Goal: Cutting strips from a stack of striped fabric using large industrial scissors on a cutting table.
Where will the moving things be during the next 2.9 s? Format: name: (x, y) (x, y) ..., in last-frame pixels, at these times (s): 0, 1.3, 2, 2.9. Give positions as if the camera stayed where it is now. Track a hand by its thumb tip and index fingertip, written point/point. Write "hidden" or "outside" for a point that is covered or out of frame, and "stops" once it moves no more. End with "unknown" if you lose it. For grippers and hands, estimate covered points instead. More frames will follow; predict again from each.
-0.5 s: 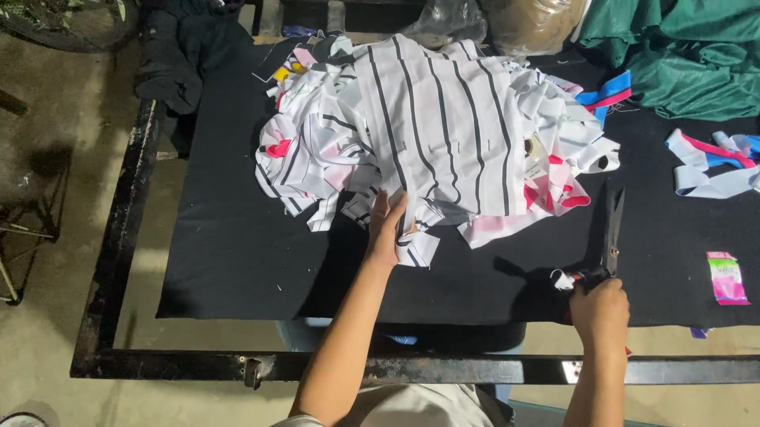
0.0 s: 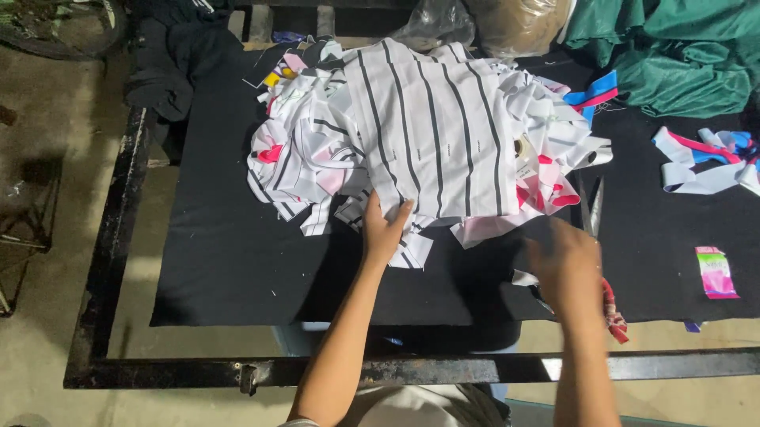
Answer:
white fabric piece with black stripes: (432, 134) (433, 134) (456, 149) (452, 152)
left hand: (413, 200)/(389, 182) (408, 192)/(390, 169) (423, 204)/(401, 171) (406, 195)/(403, 213)
right hand: (530, 241)/(550, 222) (505, 211)/(513, 210) (577, 185)/(573, 183) (464, 215)/(458, 212)

